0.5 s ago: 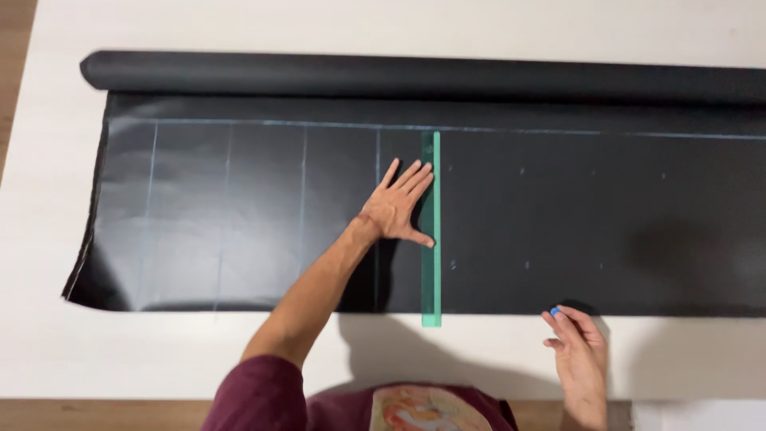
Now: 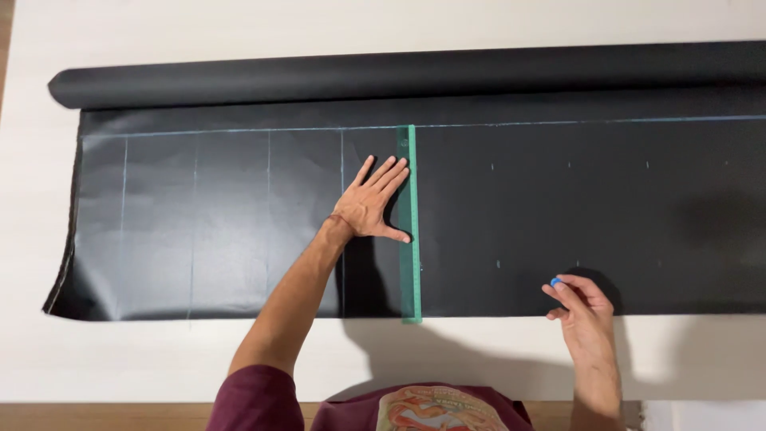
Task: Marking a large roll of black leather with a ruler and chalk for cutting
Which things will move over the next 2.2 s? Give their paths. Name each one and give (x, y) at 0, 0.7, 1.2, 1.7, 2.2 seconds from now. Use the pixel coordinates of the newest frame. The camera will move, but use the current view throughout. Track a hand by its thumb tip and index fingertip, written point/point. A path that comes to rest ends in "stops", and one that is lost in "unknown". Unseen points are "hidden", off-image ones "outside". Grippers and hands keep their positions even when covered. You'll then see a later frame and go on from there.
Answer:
blue tailor's chalk: (555, 281) (495, 244) (451, 155) (431, 128) (424, 122)
right hand: (558, 286)/(559, 278) (496, 248)/(499, 239) (452, 156)/(458, 149) (431, 128)/(434, 121) (425, 124)/(422, 117)

